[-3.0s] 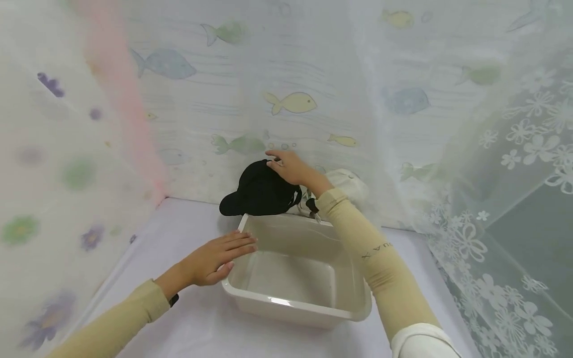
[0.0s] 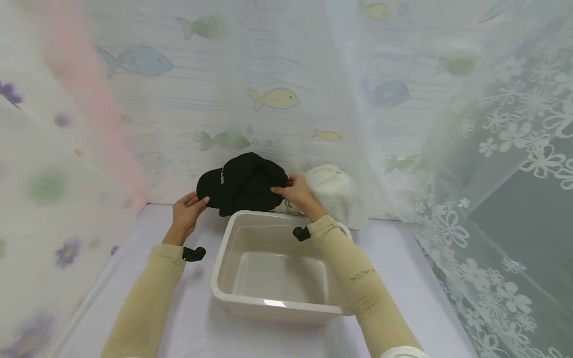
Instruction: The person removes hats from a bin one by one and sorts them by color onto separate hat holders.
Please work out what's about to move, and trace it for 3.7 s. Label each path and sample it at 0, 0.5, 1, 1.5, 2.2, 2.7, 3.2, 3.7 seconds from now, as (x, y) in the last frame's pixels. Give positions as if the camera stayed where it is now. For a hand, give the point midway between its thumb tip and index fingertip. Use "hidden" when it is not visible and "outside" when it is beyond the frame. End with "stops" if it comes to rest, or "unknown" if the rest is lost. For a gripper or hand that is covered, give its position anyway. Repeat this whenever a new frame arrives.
left hand: (202, 195) (206, 203) (205, 205) (203, 202) (205, 196) (206, 207) (208, 208) (207, 212)
right hand: (273, 187) (273, 192) (271, 199) (270, 199) (272, 199) (272, 194) (275, 182) (274, 183)

